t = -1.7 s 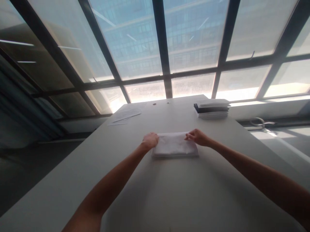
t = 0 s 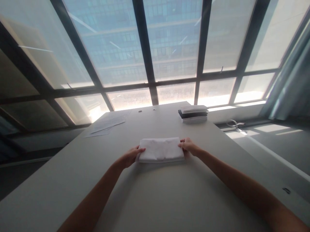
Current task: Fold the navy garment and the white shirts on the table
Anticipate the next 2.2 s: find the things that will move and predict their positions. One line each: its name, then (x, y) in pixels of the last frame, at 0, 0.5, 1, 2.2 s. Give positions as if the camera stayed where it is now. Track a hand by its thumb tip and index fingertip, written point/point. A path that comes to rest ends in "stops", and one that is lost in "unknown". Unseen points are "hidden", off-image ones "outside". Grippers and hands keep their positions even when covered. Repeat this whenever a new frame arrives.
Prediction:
folded white shirt: (161, 150) (164, 145) (189, 132) (198, 129)
left hand: (147, 150)/(148, 149) (151, 150)/(152, 145) (179, 137)/(175, 130) (166, 151)/(167, 144)
right hand: (178, 146)/(178, 146) (179, 143)/(176, 138) (205, 129)/(205, 127) (169, 148)/(166, 142)

